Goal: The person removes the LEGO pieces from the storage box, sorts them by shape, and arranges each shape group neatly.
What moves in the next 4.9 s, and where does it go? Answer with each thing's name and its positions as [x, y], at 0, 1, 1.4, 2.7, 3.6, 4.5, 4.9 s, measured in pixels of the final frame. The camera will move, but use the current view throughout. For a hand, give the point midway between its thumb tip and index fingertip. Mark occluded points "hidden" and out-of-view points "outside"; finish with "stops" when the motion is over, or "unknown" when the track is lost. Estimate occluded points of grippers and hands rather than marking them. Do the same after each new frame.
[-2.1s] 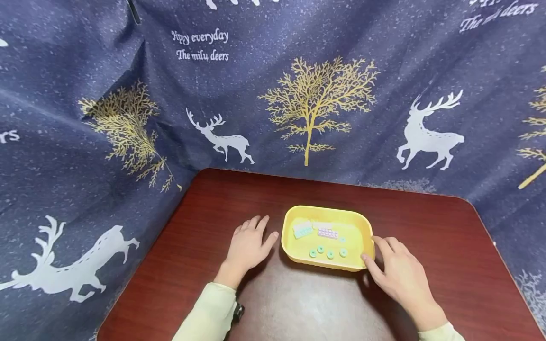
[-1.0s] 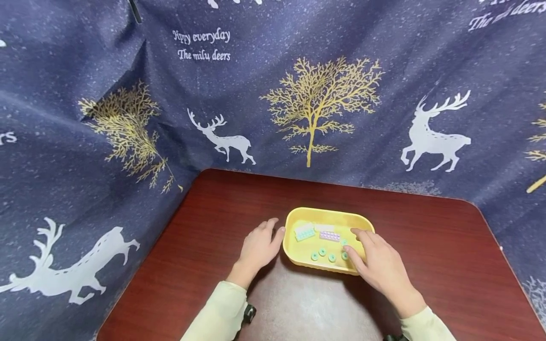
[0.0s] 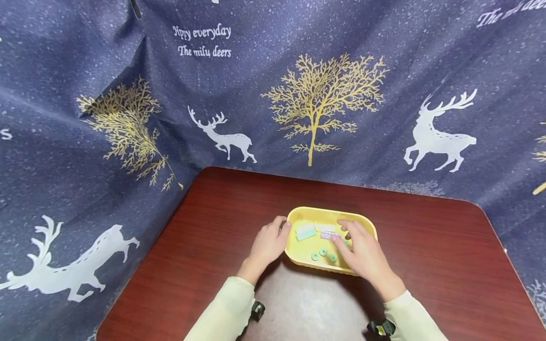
purple rectangular LEGO brick: [331, 236] [331, 236] [332, 236] [331, 238] [331, 238] [329, 244] [326, 249]
right hand: [335, 230] [328, 231] [329, 231] [327, 240] [326, 242] [323, 247] [320, 253]

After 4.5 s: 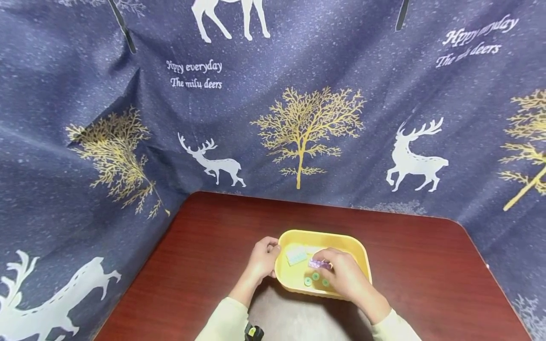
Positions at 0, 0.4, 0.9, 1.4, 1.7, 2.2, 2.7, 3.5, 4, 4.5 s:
purple rectangular LEGO brick: [320, 264] [317, 270] [309, 280] [302, 291] [298, 297] [290, 309] [288, 318] stops
right hand: [315, 268] [311, 274] [303, 284] [297, 296] [292, 302] [284, 314] [283, 322] [283, 324] [281, 319] [285, 308]

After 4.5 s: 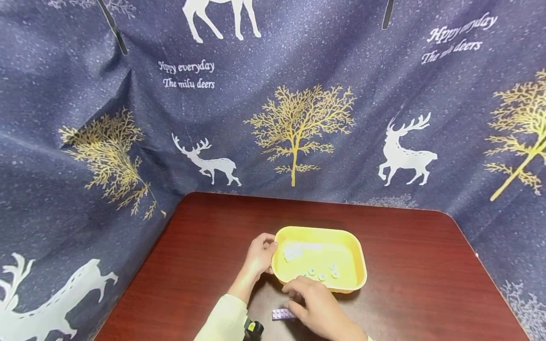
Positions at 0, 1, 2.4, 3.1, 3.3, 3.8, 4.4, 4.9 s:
right hand: [282, 302] [304, 267] [312, 248] [310, 244] [309, 245] [309, 251] [312, 252] [317, 248]

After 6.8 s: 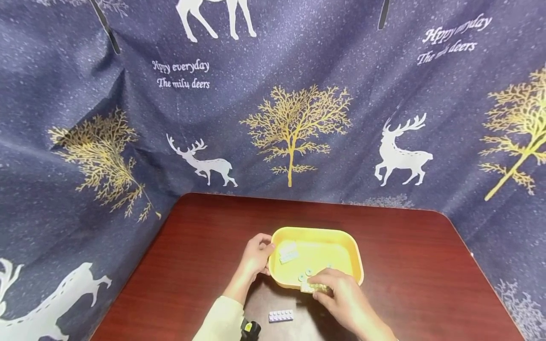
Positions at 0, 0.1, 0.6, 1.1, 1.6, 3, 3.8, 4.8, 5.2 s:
cream rectangular LEGO brick: [313, 287] [313, 290] [317, 301] [316, 310] [317, 313] stops
right hand: [310, 290] [310, 293] [313, 304] [312, 312] [312, 317] [313, 316] [316, 299] [308, 271] [303, 264]

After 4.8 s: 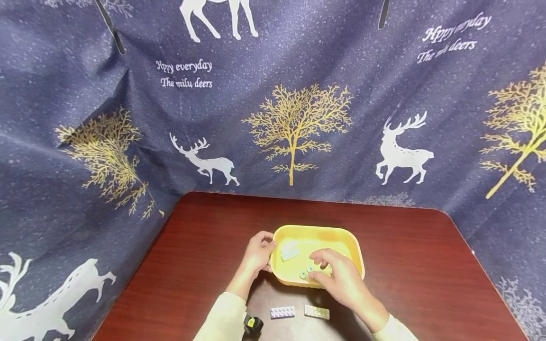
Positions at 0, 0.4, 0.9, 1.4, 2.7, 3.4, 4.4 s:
green rectangular LEGO brick: [291, 254] [291, 254] [291, 254] [292, 254] [292, 258] [300, 253] [320, 257]
right hand: [309, 268] [305, 261] [297, 255] [290, 255] [288, 261] [296, 255] [314, 260]

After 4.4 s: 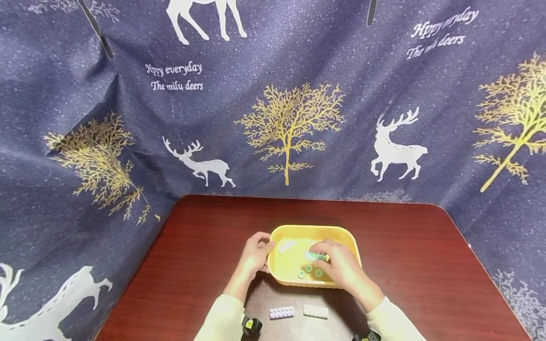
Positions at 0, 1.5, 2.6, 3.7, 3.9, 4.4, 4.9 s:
green rectangular LEGO brick: [317, 256] [346, 284] [350, 308] stops
right hand: [311, 259] [341, 286] [346, 310] [347, 316] [347, 316] [345, 315] [346, 303]

